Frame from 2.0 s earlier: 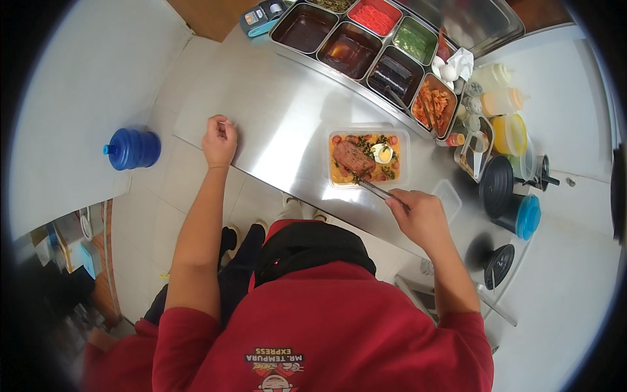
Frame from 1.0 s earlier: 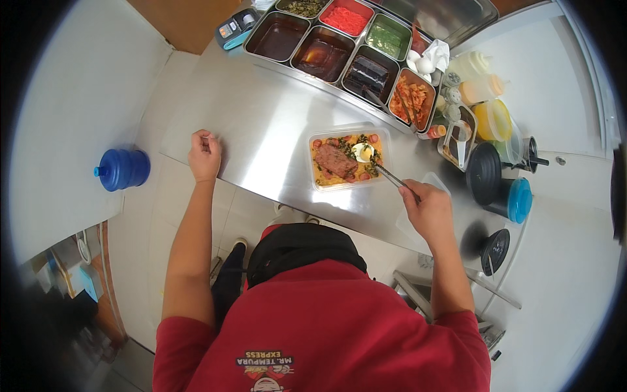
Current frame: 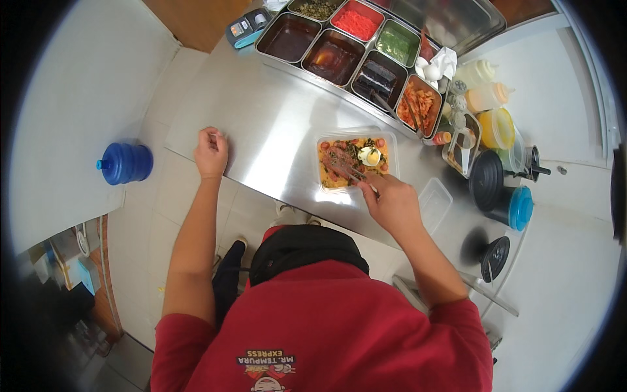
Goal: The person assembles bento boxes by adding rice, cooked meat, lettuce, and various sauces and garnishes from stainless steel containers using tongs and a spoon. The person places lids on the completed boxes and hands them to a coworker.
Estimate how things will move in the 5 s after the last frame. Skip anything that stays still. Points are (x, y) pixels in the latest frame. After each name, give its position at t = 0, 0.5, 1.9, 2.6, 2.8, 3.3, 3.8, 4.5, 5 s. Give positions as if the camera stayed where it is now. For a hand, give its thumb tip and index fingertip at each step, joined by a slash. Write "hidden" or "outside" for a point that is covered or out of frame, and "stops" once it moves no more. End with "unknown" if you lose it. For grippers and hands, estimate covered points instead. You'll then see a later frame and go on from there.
metal tongs: (351, 171) (395, 183) (309, 6) hidden hidden hidden hidden hidden hidden
shaker jar of green flakes: (457, 119) (457, 119) (457, 119) (457, 119) (461, 121) (474, 147) (493, 136) (458, 119) (454, 120)
right hand: (364, 186)/(370, 177) (404, 205)/(411, 194) (313, 12)/(320, 10) (441, 120)/(454, 115) (443, 125)/(458, 123) (504, 155)/(482, 125) (497, 127)/(500, 120) (454, 114)/(462, 111) (454, 91)/(468, 87)

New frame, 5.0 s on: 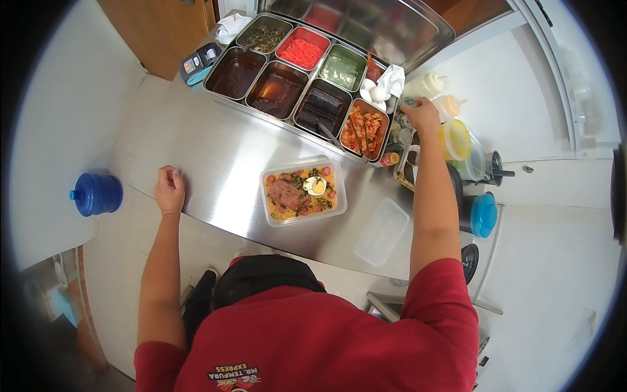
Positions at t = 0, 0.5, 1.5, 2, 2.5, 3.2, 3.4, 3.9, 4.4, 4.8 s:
shaker jar of black sesame: (408, 104) (442, 130) (340, 206) (301, 198) (353, 186) (420, 109) (416, 111) stops
shaker jar of white sesame: (405, 122) (405, 122) (405, 122) (405, 122) (405, 122) (405, 122) (405, 122) (410, 125) (458, 133) (365, 220)
right hand: (404, 108)/(419, 102) (469, 131)/(459, 119) (337, 213)/(344, 191) (302, 210)/(307, 186) (351, 185)/(370, 165) (409, 106)/(424, 107) (408, 107)/(422, 109) (405, 127)/(422, 122) (493, 143)/(480, 125) (371, 193)/(374, 187)

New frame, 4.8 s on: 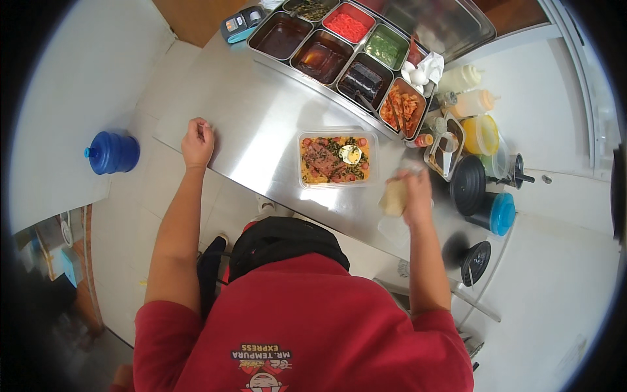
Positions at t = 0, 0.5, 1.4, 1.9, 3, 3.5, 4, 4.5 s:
sauce-stained metal tongs: (398, 115) (398, 115) (398, 115) (398, 115) (398, 115) (420, 117) (411, 121) (402, 126)
shaker jar of white sesame: (398, 193) (375, 181) (352, 158) (384, 163) (427, 93) (442, 111) hidden hidden
right hand: (404, 169)/(406, 164) (369, 188)/(378, 166) (351, 172)/(360, 146) (372, 164)/(395, 143) (417, 96)/(427, 98) (417, 134)/(426, 134) (320, 23)/(337, 22) (336, 7)/(343, 4)

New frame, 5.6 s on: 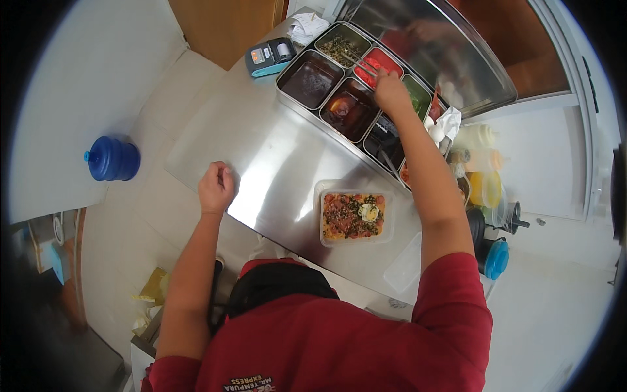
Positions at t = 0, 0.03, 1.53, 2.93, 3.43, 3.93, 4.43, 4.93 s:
metal tongs: (364, 66) (366, 64) (425, 108) (404, 206) (380, 228) (383, 231) (410, 168) (349, 48)
right hand: (382, 73)/(385, 68) (381, 77)/(384, 72) (436, 114)/(440, 118) (422, 228)/(427, 219) (396, 243)/(400, 234) (396, 246)/(401, 234) (417, 195)/(426, 185) (349, 52)/(364, 61)

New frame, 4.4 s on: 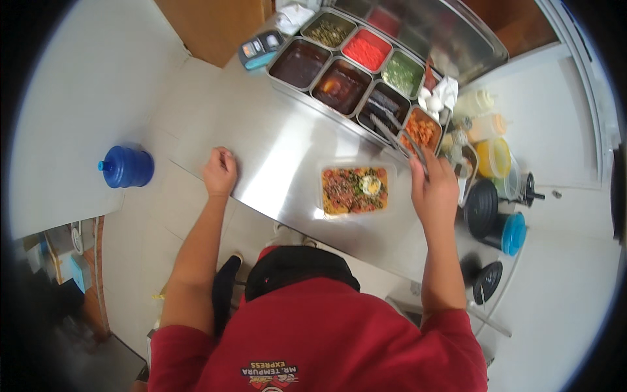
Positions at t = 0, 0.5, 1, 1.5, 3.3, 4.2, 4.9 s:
clear plastic food box with meat and egg: (358, 189) (358, 189) (358, 189) (358, 189) (337, 178) (312, 167) (313, 117)
clear plastic lid: (412, 241) (415, 249) (416, 254) (372, 200) (339, 177) (312, 165) (311, 115)
metal tongs: (404, 136) (333, 34) hidden hidden hidden hidden hidden
left hand: (228, 153)/(226, 153) (227, 154)/(225, 156) (221, 158)/(221, 154) (328, 199)/(317, 182) (329, 179)/(327, 146) (276, 153)/(283, 147) (314, 277)/(312, 275)
right hand: (414, 163)/(423, 152) (332, 37)/(349, 44) (394, 285)/(400, 274) (405, 204)/(411, 189) (366, 181)/(381, 165) (358, 159)/(350, 151) (366, 136)/(358, 133)

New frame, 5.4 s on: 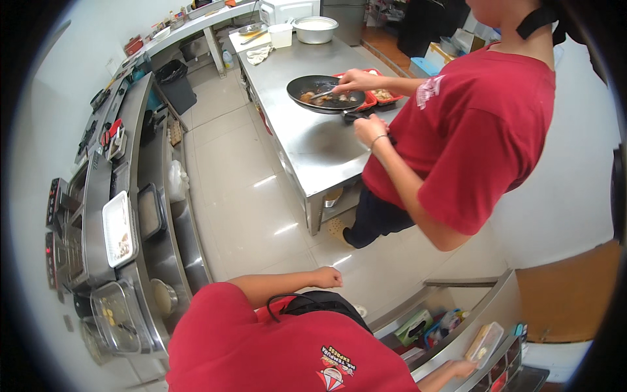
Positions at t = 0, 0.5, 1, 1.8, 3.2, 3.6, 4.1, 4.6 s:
left hand: (342, 286)/(338, 285) (265, 262)/(258, 272) (277, 284)/(274, 288) (405, 255)/(400, 256) (536, 247)/(534, 248) (536, 281)/(533, 283) (517, 285)/(515, 285) (481, 203)/(477, 206)
right hand: (479, 360)/(477, 362) (486, 357)/(487, 354) (566, 340)/(572, 333) (592, 233)/(592, 233) (560, 358)/(557, 356) (559, 345)/(553, 347) (470, 166)/(469, 167) (463, 155)/(460, 155)

